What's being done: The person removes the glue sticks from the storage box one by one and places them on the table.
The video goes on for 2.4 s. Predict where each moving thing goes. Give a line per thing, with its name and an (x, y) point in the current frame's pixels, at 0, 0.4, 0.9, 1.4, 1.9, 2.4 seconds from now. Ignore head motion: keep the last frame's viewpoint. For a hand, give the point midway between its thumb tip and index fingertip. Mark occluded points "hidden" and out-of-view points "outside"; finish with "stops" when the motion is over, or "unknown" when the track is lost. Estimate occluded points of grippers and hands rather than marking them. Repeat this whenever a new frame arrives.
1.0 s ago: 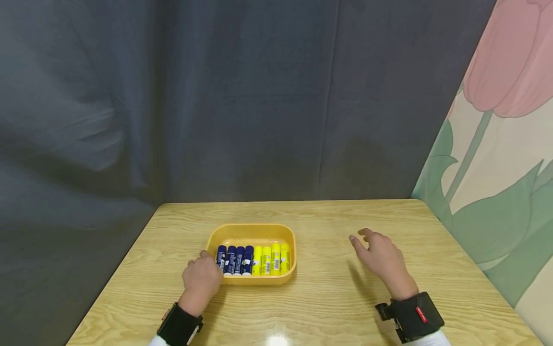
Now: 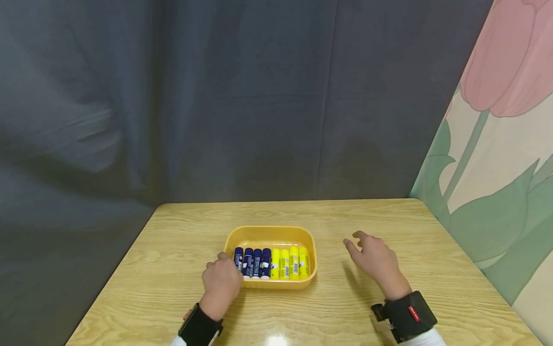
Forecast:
right hand: (356, 239) (346, 240) (330, 243) (323, 249) stops

